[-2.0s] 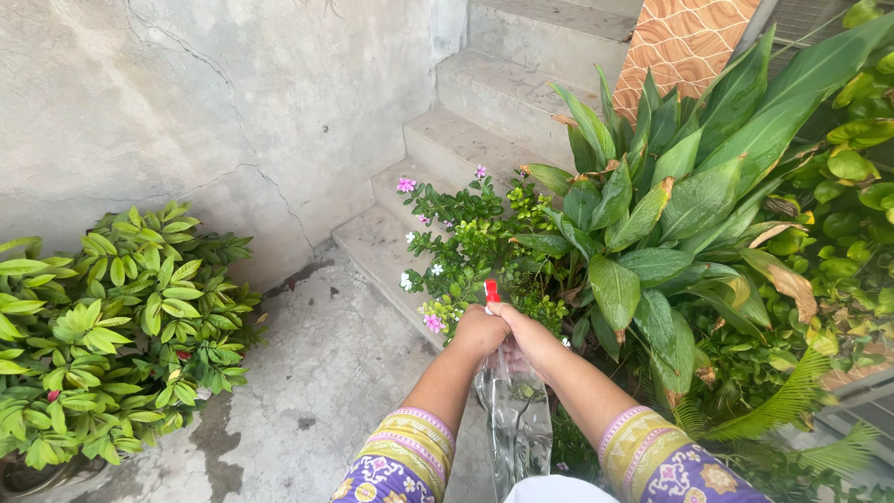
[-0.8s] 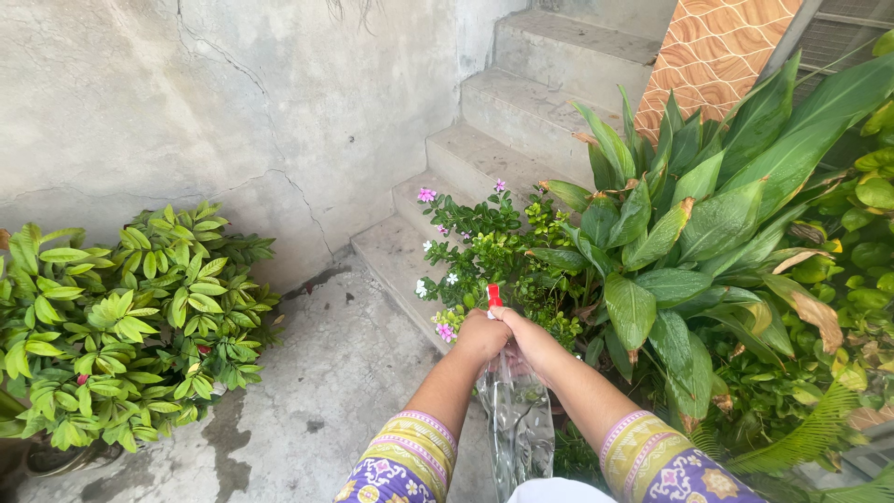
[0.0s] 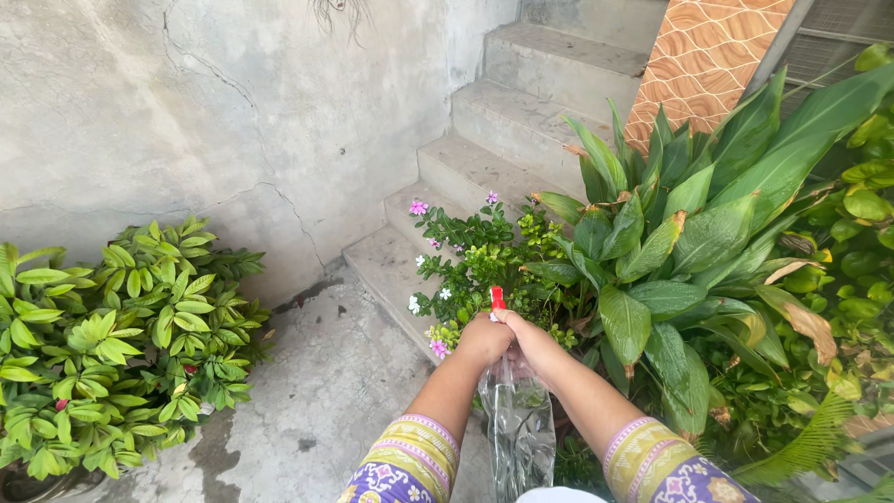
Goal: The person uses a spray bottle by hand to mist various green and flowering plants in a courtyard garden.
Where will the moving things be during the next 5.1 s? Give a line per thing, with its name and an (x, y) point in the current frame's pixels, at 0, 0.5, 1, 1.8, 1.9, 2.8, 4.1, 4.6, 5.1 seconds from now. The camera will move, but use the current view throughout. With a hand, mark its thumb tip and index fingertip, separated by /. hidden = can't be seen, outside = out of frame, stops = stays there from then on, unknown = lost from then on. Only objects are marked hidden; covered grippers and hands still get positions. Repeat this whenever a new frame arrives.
clear spray bottle with red nozzle: (515, 395) (535, 393) (542, 387) (536, 375) (537, 376) (532, 377) (536, 371) stops
left hand: (511, 327)/(505, 327) (533, 327)/(525, 326) (545, 322)/(536, 319) (542, 313)/(531, 314) (541, 310)/(527, 308) (535, 315)/(519, 313) (538, 306)/(518, 300) stops
right hand: (499, 310)/(485, 328) (524, 308)/(510, 326) (531, 302)/(517, 320) (527, 292)/(515, 313) (528, 292)/(516, 311) (521, 294)/(507, 315) (527, 287)/(513, 304) stops

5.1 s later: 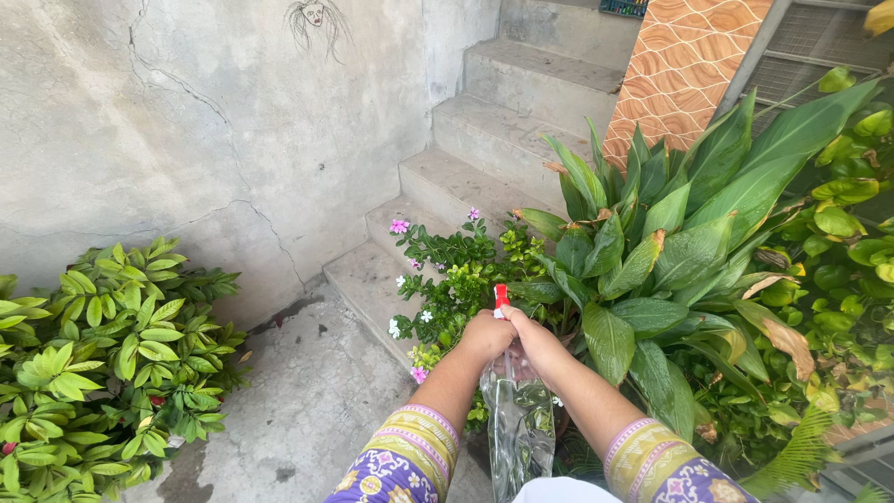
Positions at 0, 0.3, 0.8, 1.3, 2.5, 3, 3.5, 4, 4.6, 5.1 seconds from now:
clear spray bottle with red nozzle: (518, 393) (516, 396) (524, 401) (581, 401) (570, 416) (533, 398) (504, 389) (488, 399) stops
left hand: (518, 326)/(500, 324) (517, 331)/(499, 330) (530, 337)/(508, 329) (595, 334)/(573, 322) (587, 353)/(564, 347) (544, 340)/(536, 321) (512, 326)/(489, 307) (501, 345)/(490, 323) (495, 337)/(476, 327) (488, 338)/(467, 328)
right hand: (507, 308)/(492, 325) (505, 314)/(491, 332) (516, 318)/(501, 339) (585, 314)/(565, 335) (576, 335)/(556, 351) (528, 316)/(521, 320) (514, 304)/(485, 341) (506, 328)/(484, 355) (504, 313)/(479, 343) (497, 315)/(472, 342)

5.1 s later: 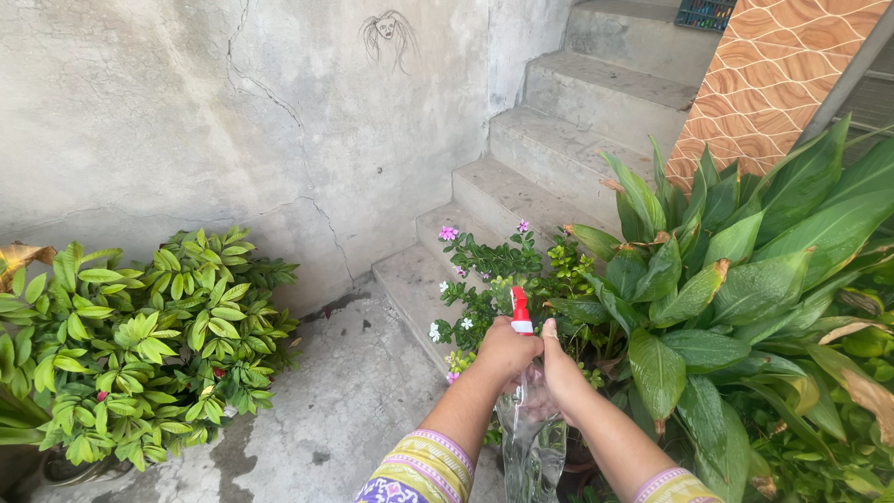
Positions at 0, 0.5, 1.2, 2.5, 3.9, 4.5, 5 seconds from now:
clear spray bottle with red nozzle: (529, 404) (528, 412) (468, 409) (328, 394) (261, 341) (227, 308) (182, 312)
left hand: (539, 344)/(517, 332) (535, 355)/(513, 345) (480, 349)/(462, 332) (341, 337)/(327, 303) (254, 287)/(241, 276) (210, 259)/(189, 250) (172, 267)/(158, 261)
right hand: (550, 323)/(520, 347) (547, 332)/(517, 356) (494, 329)/(465, 350) (360, 317)/(330, 338) (276, 274)/(260, 304) (232, 253)/(224, 288) (190, 252)/(178, 281)

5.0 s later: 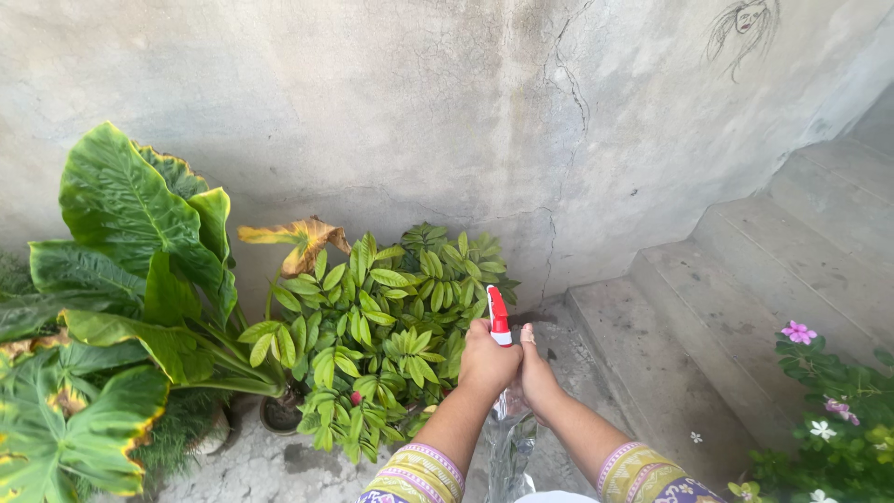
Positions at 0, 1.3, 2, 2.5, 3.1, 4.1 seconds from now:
clear spray bottle with red nozzle: (511, 405) (413, 424) (411, 428) (414, 438) (411, 431) (409, 462)
left hand: (515, 349)/(489, 326) (426, 376)/(415, 356) (424, 382)/(415, 356) (425, 390)/(414, 364) (420, 381)/(414, 351) (421, 412)/(411, 383)
right hand: (529, 328)/(493, 346) (440, 359)/(409, 381) (438, 364)/(411, 387) (440, 376)/(412, 391) (439, 365)/(410, 385) (436, 398)/(408, 418)

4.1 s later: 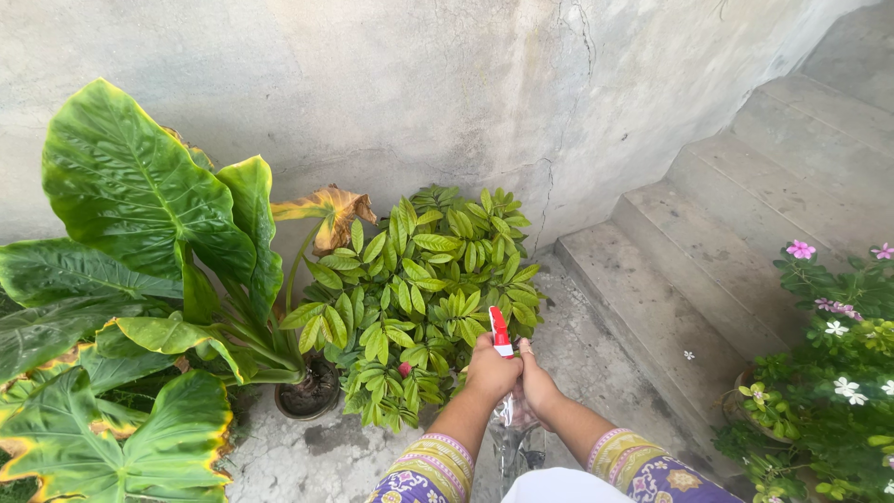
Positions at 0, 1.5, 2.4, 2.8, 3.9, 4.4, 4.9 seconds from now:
clear spray bottle with red nozzle: (513, 409) (526, 455) (476, 429) (457, 425) (430, 422) (424, 419) (419, 397)
left hand: (518, 360)/(494, 336) (525, 408)/(498, 380) (476, 379)/(452, 363) (457, 377)/(432, 360) (425, 377)/(403, 364) (423, 377)/(390, 341) (415, 346)/(385, 323)
right hand: (526, 345)/(495, 370) (522, 384)/(495, 410) (480, 360)/(454, 385) (464, 357)/(440, 387) (437, 355)/(415, 390) (431, 351)/(409, 382) (425, 325)/(395, 351)

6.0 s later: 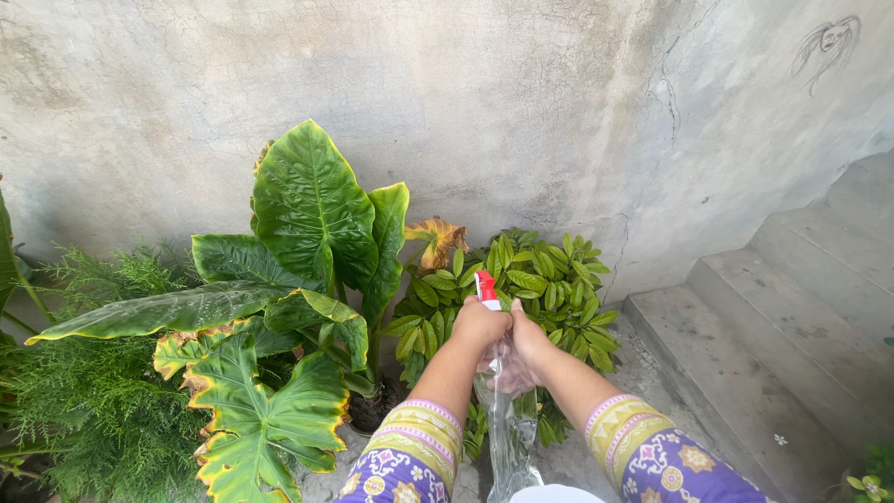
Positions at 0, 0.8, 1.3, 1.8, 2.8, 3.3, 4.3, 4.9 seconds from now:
clear spray bottle with red nozzle: (504, 381) (502, 393) (496, 394) (481, 393) (477, 401) (471, 405) (518, 457) (537, 500)
left hand: (509, 318)/(483, 305) (510, 335)/(480, 330) (495, 328)/(468, 326) (483, 332)/(462, 328) (486, 341)/(474, 336) (481, 349)/(466, 343) (524, 394)/(495, 388) (549, 444)/(517, 431)
right hand: (515, 300)/(483, 333) (514, 318)/(481, 360) (494, 303)/(469, 331) (484, 311)/(466, 344) (484, 316)/(461, 365) (482, 325)/(455, 364) (530, 386)/(500, 412) (544, 431)/(517, 457)

